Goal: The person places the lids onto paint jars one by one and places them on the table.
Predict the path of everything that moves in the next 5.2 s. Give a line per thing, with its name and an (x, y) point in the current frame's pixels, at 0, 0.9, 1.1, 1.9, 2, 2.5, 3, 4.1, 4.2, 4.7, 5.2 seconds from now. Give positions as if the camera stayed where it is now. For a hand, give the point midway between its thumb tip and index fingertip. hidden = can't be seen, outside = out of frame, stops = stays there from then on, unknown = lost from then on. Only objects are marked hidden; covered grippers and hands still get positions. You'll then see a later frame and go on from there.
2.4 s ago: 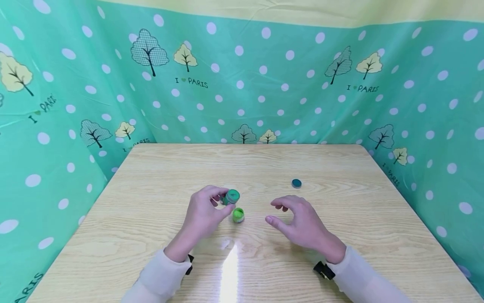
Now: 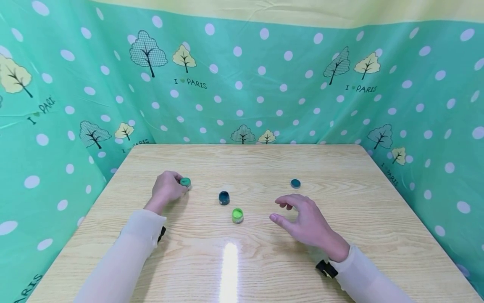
left hand: (181, 186) (184, 176) (190, 177) (215, 188) (216, 188) (220, 190) (221, 194) (223, 202) (223, 202) (222, 199) (222, 196)
right hand: (270, 212) (272, 210) (273, 209) (279, 206) stops

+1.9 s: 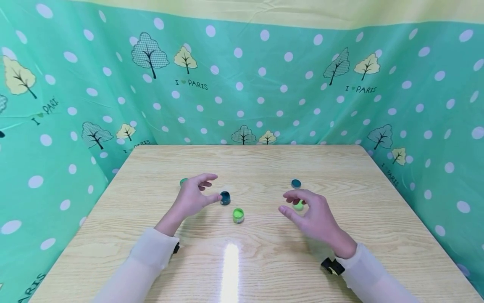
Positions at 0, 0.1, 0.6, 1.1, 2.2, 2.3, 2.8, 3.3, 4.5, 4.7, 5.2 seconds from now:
left hand: (215, 188) (217, 188) (221, 190) (222, 194) (224, 202) (224, 202) (223, 199) (223, 196) (228, 201) stops

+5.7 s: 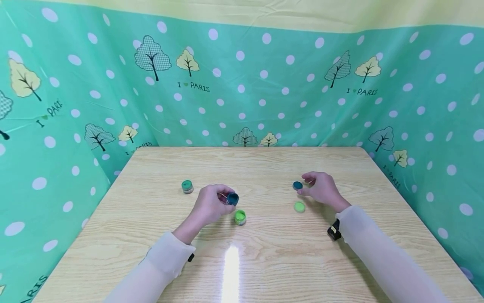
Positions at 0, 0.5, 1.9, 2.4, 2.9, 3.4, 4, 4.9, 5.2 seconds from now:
dark teal paint jar: (232, 199) (233, 199) (236, 201) (237, 202) (237, 204) (237, 207) (238, 213) (245, 215) (247, 217)
dark teal jar lid: (298, 185) (298, 185) (298, 182) (297, 184) (295, 189) (292, 194) (287, 199) (281, 206) (279, 208)
left hand: (232, 203) (233, 204) (236, 206) (237, 207) (237, 209) (237, 212) (237, 218) (243, 220) (245, 221)
right hand: (299, 185) (297, 186) (296, 185) (296, 188) (293, 192) (290, 198) (285, 203) (278, 209) (275, 212)

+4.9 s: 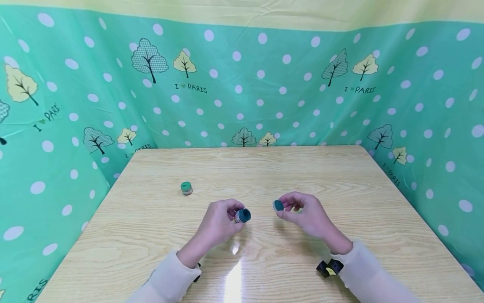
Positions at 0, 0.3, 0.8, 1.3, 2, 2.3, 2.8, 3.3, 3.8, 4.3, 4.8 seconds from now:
dark teal paint jar: (243, 215) (245, 217) (248, 218) (252, 216) (254, 219) stops
dark teal jar lid: (278, 205) (276, 208) (274, 210) (271, 211) (267, 214) (266, 216) (264, 218) stops
left hand: (242, 220) (244, 222) (247, 222) (250, 221) (252, 224) (252, 224) (253, 225) stops
right hand: (276, 209) (274, 212) (272, 214) (269, 216) (265, 219) (264, 220) (262, 222) stops

